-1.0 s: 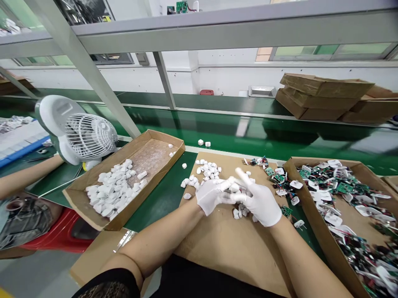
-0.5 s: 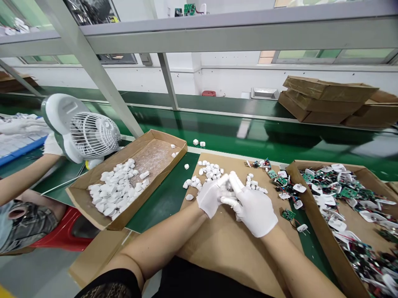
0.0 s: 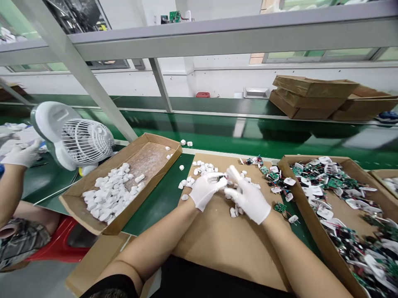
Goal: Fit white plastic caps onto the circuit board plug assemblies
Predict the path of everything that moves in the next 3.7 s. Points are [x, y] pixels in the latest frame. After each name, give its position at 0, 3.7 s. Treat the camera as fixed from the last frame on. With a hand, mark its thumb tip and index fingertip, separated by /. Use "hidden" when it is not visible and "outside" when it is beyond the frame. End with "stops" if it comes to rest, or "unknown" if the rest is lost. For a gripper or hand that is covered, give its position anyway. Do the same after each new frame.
circuit board plug assembly: [224, 179] [224, 169]
white plastic cap: [223, 181] [231, 175]
left hand: [229, 183]/[228, 178] [225, 164]/[225, 167]
right hand: [230, 188]/[233, 168] [244, 172]/[240, 174]

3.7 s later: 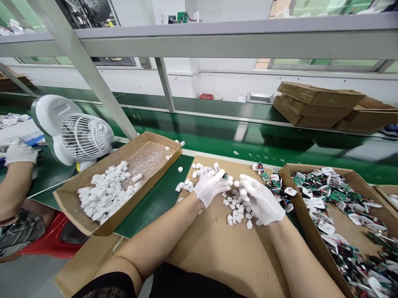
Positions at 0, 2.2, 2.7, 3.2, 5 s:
circuit board plug assembly: [223, 174] [238, 186] [232, 183] [228, 182] [235, 183]
white plastic cap: [230, 180] hidden hidden hidden [236, 188]
left hand: [225, 170]/[224, 172] [236, 184]/[236, 180] [235, 181]/[239, 176] [231, 173]/[237, 173] [240, 192]/[241, 179]
right hand: [243, 179]/[239, 180] [246, 187]/[238, 181] [237, 190]/[233, 174] [232, 192]/[227, 174] [240, 187]/[236, 172]

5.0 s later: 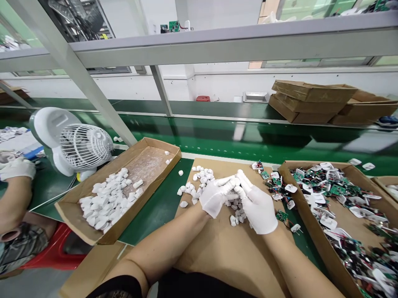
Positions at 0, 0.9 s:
left hand: [241, 192]/[241, 179] [241, 188]/[242, 192]

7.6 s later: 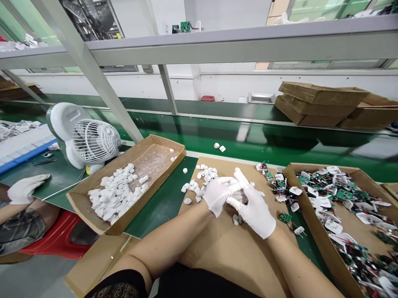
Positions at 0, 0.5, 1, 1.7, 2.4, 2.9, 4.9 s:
circuit board plug assembly: [237, 185] [244, 178] [242, 160] [224, 153] [224, 153] [224, 153] hidden
circuit board plug assembly: [262, 167] [262, 167] [262, 167] [262, 167] [262, 167] [262, 168] [244, 177]
white plastic cap: hidden [242, 184] [231, 170] [218, 153] [218, 153] [218, 153] hidden
white plastic cap: hidden hidden hidden hidden hidden [278, 183] [252, 182]
right hand: [229, 195]/[236, 171] [260, 179]/[259, 169] [266, 194]/[264, 198] [265, 182]/[260, 175] [247, 186]/[243, 180] [286, 168]/[276, 167] [253, 182]/[253, 176]

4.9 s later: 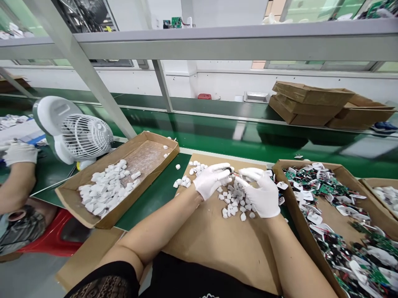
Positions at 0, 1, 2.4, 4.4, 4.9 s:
circuit board plug assembly: [232, 172] [225, 167] [233, 176] [225, 174] [227, 173]
white plastic cap: [239, 177] [245, 179] [253, 174] hidden hidden
left hand: [231, 173]/[230, 165] [219, 167]/[220, 161] [231, 178]/[237, 176] [225, 170]/[232, 168] [225, 171]/[232, 169]
right hand: [239, 177]/[240, 171] [248, 173]/[245, 165] [256, 169]/[255, 161] [225, 184]/[225, 167] [226, 184]/[227, 166]

